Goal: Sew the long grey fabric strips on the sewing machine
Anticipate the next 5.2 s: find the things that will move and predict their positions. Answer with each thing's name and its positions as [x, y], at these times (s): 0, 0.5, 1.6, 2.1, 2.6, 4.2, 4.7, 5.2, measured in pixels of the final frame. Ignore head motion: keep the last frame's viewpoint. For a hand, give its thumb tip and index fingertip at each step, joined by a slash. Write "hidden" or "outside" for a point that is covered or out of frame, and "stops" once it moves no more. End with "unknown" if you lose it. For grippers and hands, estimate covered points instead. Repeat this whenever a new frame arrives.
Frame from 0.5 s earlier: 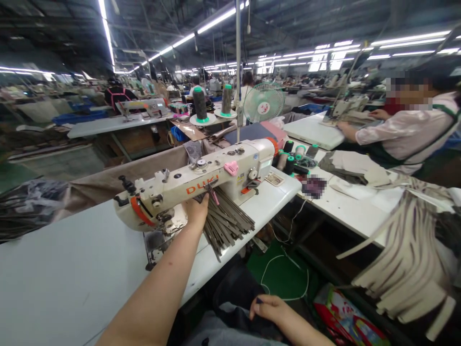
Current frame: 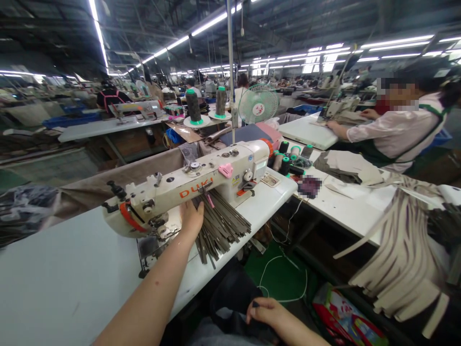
dark wide fabric band: [254, 306] [256, 305] [272, 274] [266, 291] [304, 269] outside outside outside
left hand: [200, 202]/[193, 193] [201, 203]/[191, 197] [207, 204]/[196, 197] [265, 311]/[278, 290] [207, 325]/[208, 328] outside unknown
right hand: [248, 309]/[248, 321] [249, 308]/[250, 321] [254, 274]/[264, 280] [258, 285]/[255, 273] [416, 217]/[422, 212] unknown

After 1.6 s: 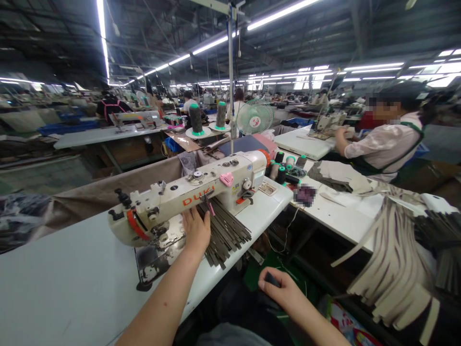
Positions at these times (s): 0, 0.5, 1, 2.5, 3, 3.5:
large bundle of grey fabric strips: [218, 234] [205, 231] stops
dark wide fabric band: [272, 282] [268, 296] [303, 273] outside outside outside
left hand: [206, 212]/[196, 205] [268, 316]/[279, 297] [210, 335]/[210, 340] outside unknown
right hand: [255, 282]/[264, 289] [261, 289]/[257, 278] [396, 222]/[400, 217] unknown

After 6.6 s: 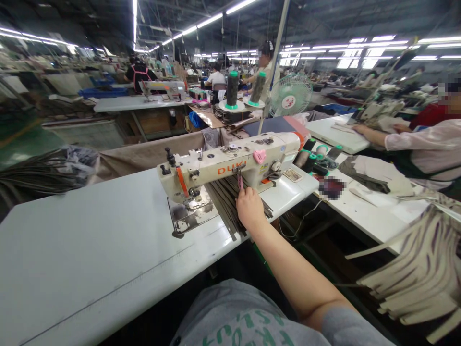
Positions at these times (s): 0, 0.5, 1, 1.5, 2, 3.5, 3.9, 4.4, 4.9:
small handful of grey fabric strips: hidden hidden [254, 200] [250, 210] [238, 236] [222, 251] [218, 250] [218, 247] [219, 244]
right hand: [239, 198]/[242, 195] [244, 195]/[243, 193] [253, 194]/[250, 193] [241, 205]/[244, 208] [229, 236]/[230, 232] [214, 270]/[221, 274] [207, 263]/[217, 268] [206, 260]/[215, 267] [208, 258]/[216, 263]

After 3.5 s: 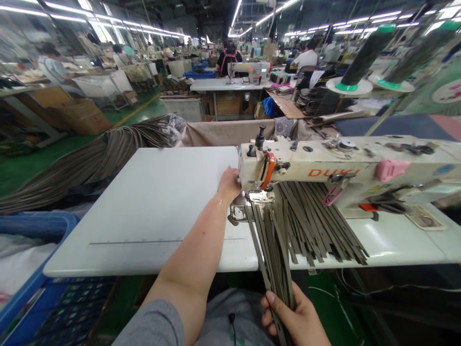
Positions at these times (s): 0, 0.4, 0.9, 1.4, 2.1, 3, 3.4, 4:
small handful of grey fabric strips: [277, 269] [274, 265] [274, 262] [276, 259] [275, 258] [276, 258] [280, 262] [322, 251]
single long grey fabric strip: hidden hidden [239, 159] [237, 163] [236, 164] [233, 167] [218, 178] [206, 208]
right hand: [266, 288]/[268, 293] [261, 275]/[265, 283] [260, 271]/[263, 281] [261, 270]/[265, 277] [260, 267]/[263, 276] [263, 266]/[266, 274] [271, 273]/[269, 280] [307, 252]/[307, 252]

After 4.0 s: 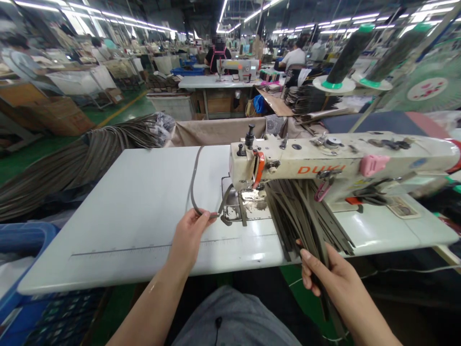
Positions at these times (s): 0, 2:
single long grey fabric strip: [198, 210] [185, 256]
left hand: [210, 211]/[208, 214] [195, 275]/[195, 267]
right hand: [299, 247]/[298, 247] [275, 229]/[267, 233]

